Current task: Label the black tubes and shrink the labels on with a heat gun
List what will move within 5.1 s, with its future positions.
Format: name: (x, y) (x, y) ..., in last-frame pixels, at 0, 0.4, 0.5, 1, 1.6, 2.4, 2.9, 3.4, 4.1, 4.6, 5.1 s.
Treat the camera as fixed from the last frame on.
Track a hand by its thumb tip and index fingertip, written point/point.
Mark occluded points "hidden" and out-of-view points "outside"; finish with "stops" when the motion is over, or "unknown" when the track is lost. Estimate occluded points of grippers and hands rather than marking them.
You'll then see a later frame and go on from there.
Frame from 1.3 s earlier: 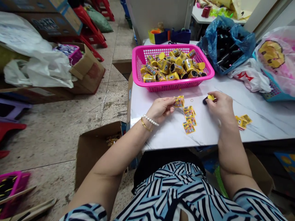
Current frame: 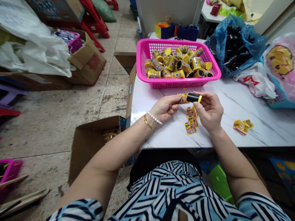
yellow printed label sleeve: (183, 98) (186, 99) (182, 99) (185, 104) (181, 105) (184, 106) (181, 105) (181, 107) (184, 106) (186, 107) hidden
black tube with yellow cap: (194, 98) (194, 102) (190, 102) (188, 107) (183, 106) (184, 106) (181, 106) (180, 107) (183, 106) (186, 108) hidden
left hand: (183, 96)/(183, 97) (180, 93)/(181, 98) (180, 93)/(181, 98) (188, 104)/(189, 101) (189, 110)/(188, 103) (189, 97)/(183, 106) (188, 102)/(184, 105) (188, 97)/(182, 106) (185, 95)/(184, 104) (189, 99)/(183, 106) (178, 100)/(180, 99)
right hand: (194, 104)/(198, 95) (190, 107)/(196, 98) (189, 109)/(195, 100) (187, 112)/(192, 100) (186, 111)/(188, 105) (186, 112)/(188, 100) (185, 104)/(186, 104) (183, 112)/(185, 100) (187, 107)/(186, 101) (182, 111)/(184, 100) unknown

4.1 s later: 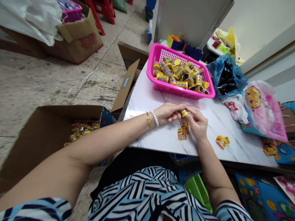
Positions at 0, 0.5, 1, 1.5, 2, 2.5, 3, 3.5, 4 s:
yellow printed label sleeve: (182, 134) (182, 134) (182, 134) (182, 134) (186, 136) (192, 120) (193, 105) (188, 106) (187, 107)
left hand: (187, 104)/(184, 112) (190, 108)/(183, 113) (179, 107)/(181, 106) (185, 118)/(183, 120) (184, 140)/(185, 140) (193, 123)/(193, 123) (186, 102)/(182, 106) (189, 108)/(185, 106) (188, 105)/(184, 105)
right hand: (187, 115)/(186, 109) (181, 117)/(185, 108) unknown

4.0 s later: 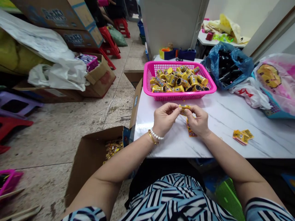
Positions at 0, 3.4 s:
left hand: (183, 108)/(181, 109) (181, 140)/(182, 143)
right hand: (185, 110)/(185, 111) (208, 169)/(205, 164)

